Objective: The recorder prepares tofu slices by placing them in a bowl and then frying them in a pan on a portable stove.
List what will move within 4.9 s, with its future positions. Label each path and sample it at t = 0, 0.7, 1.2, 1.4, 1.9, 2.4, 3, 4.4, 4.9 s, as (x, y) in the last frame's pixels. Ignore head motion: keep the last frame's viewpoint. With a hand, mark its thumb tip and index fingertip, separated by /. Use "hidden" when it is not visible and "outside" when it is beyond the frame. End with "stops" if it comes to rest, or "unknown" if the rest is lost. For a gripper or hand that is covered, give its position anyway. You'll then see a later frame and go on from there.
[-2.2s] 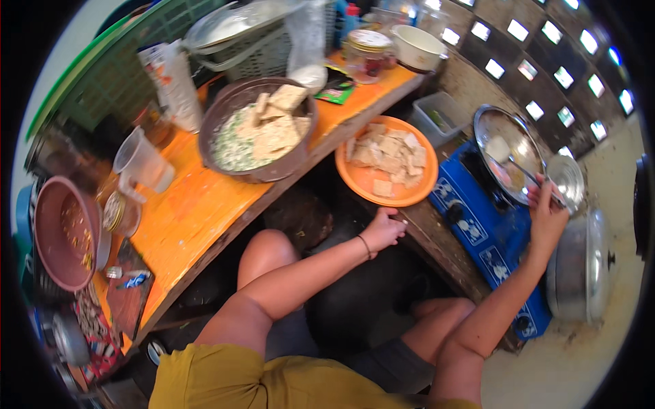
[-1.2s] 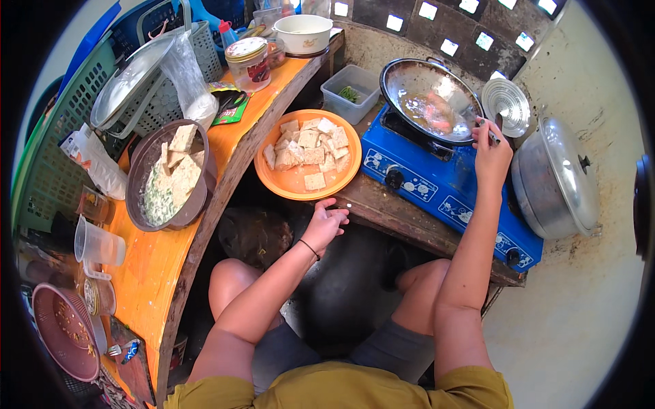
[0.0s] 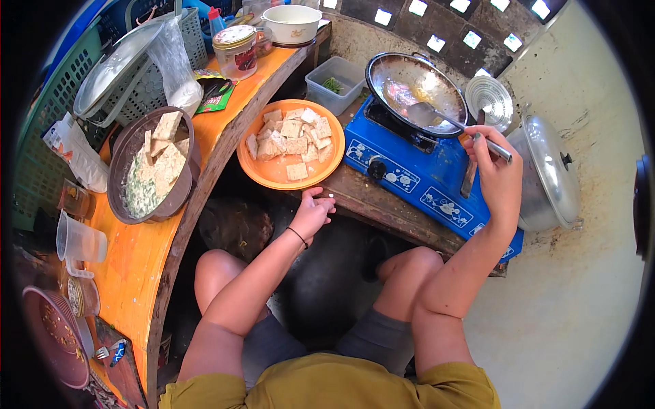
metal spatula: (450, 121) (453, 99) (446, 115) (442, 117) (455, 102) (457, 107) (441, 114) (437, 105) (440, 107)
right hand: (479, 133)/(470, 131) (467, 118)/(461, 112) (464, 119)/(460, 118) (467, 117)/(457, 119) (471, 118)/(467, 115) (468, 120)/(466, 117) (468, 117)/(458, 117) (472, 113)/(459, 111) (459, 115)/(452, 113)

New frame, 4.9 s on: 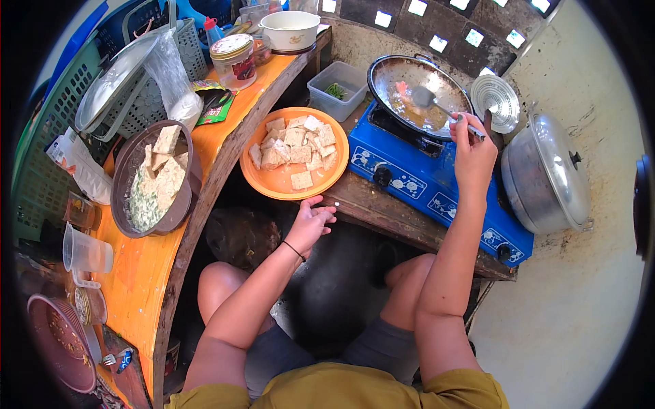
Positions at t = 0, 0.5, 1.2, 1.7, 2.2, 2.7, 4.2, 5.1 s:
metal spatula: (444, 110) (448, 115) (449, 103) (445, 117) (447, 116) (460, 114) (447, 119) (444, 116)
pink sausage pieces: (402, 92) (413, 101) (416, 110) (408, 103) (407, 106) (414, 100) (409, 104) (412, 97)
right hand: (464, 118)/(457, 116) (472, 123)/(465, 122) (475, 119)/(467, 115) (472, 124)/(463, 123) (479, 120)/(468, 118) (473, 125)/(469, 122) (474, 125)/(465, 122) (479, 122)/(467, 121)

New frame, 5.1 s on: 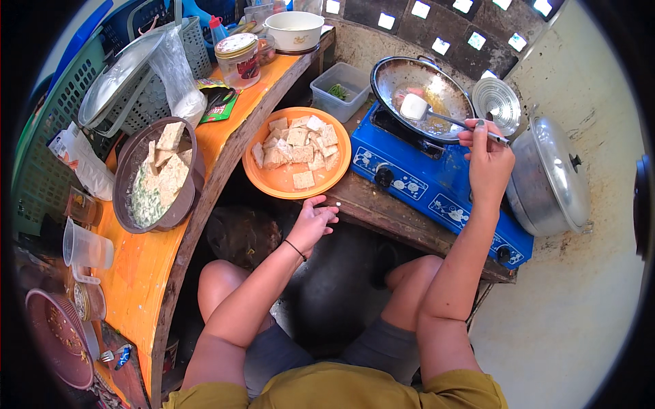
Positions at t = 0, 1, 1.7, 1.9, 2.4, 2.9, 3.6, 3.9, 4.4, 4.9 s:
metal spatula: (445, 118) (451, 119) (450, 111) (463, 107) (447, 122) (444, 115) (450, 121) (443, 120) (459, 109) (450, 123)
pink sausage pieces: (414, 98) (416, 103) (402, 102) (415, 102) (408, 100) (402, 107) (413, 107) stops

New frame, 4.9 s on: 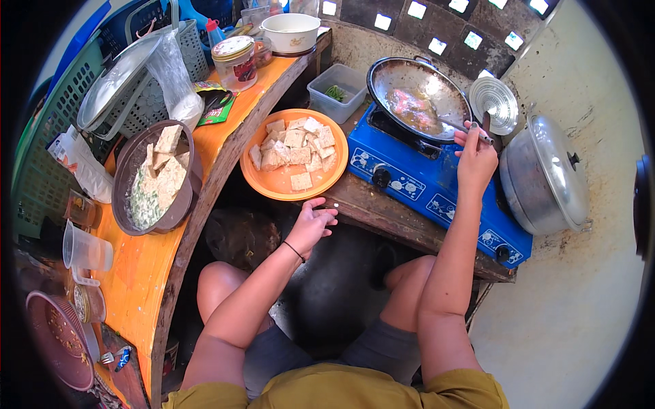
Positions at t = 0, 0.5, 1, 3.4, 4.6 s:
metal spatula: (447, 123) (441, 114) (461, 114) (454, 111) (462, 116)

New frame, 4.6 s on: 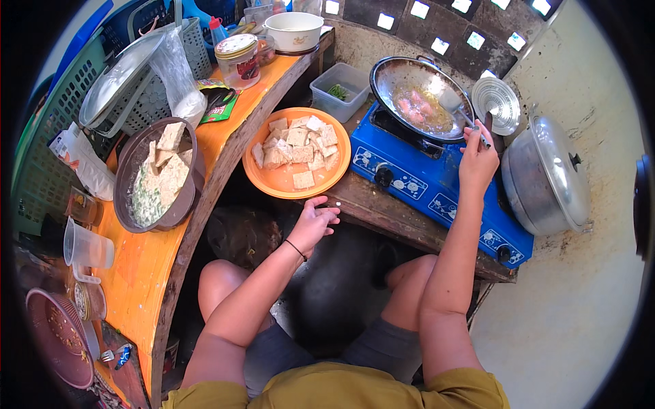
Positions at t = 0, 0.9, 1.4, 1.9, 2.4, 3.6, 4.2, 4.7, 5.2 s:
metal spatula: (464, 116) (445, 112) (442, 107) (438, 114) (461, 108) (462, 111) (445, 118) (444, 110) (445, 117)
right hand: (477, 128)/(476, 122) (483, 123)/(470, 117) (484, 120)/(471, 114) (471, 121)/(461, 119) (471, 126)/(467, 119) (478, 127)/(475, 120) (478, 124)/(467, 122) (485, 123)/(473, 117) (474, 125)/(466, 121)

